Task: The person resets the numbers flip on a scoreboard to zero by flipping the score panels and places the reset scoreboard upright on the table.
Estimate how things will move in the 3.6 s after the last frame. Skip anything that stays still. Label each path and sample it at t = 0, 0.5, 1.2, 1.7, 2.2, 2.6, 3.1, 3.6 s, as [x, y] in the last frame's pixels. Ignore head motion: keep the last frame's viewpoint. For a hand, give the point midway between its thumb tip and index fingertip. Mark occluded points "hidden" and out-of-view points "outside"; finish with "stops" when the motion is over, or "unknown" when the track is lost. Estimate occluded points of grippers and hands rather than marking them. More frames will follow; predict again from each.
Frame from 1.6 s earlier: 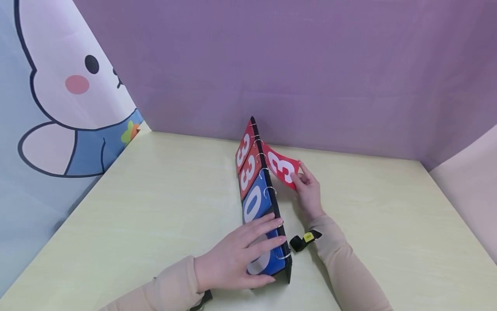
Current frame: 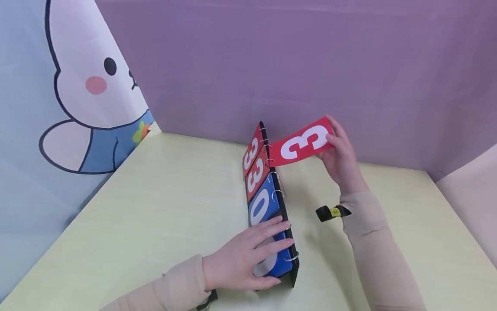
red score card with 3 and 2: [301, 143] [293, 134] [259, 131] [233, 162] [253, 176] stops
right hand: [322, 125] [300, 118] [261, 146] [260, 164] [261, 168] [276, 163] [290, 173] [280, 179]

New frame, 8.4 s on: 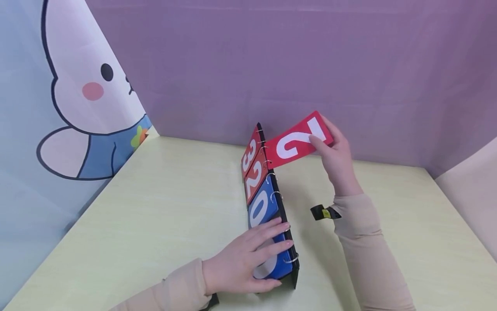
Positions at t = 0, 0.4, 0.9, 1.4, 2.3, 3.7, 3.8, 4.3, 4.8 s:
red score card with 2 and 1: [298, 141] [291, 134] [279, 129] [261, 131] [237, 172] [255, 178] stops
right hand: [314, 125] [293, 131] [274, 139] [261, 155] [251, 173] [284, 168] [283, 170] [277, 180] [279, 178]

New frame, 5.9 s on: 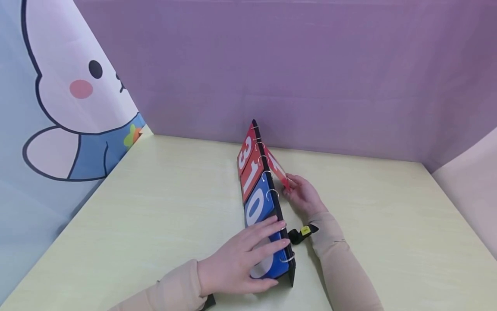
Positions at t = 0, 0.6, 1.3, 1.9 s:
red score card with 1 and 0: [277, 168] [279, 168] [288, 156] [289, 143]
right hand: [285, 174] [286, 171] [309, 151] [310, 124]

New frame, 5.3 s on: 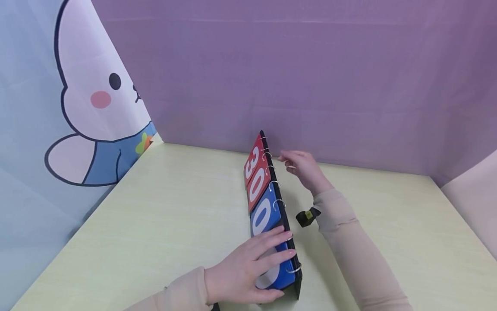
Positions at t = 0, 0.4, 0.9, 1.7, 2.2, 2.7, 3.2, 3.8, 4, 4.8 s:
red score card with 3 and 2: hidden hidden hidden hidden [273, 152] [278, 159] [281, 157] [288, 149] [290, 144] [293, 133]
right hand: [277, 156] [276, 169] [276, 175] [284, 177] [286, 179] [290, 175] [290, 171] [309, 152] [310, 141] [310, 127]

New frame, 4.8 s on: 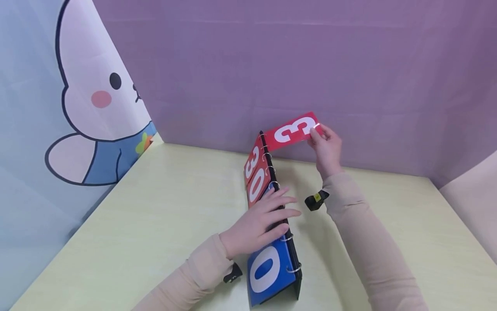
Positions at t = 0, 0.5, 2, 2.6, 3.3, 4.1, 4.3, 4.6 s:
red score card with 3 and 2: [293, 132] [292, 127] [253, 164] stops
right hand: [310, 125] [277, 139] [257, 150] [272, 164] [278, 167] [285, 170] stops

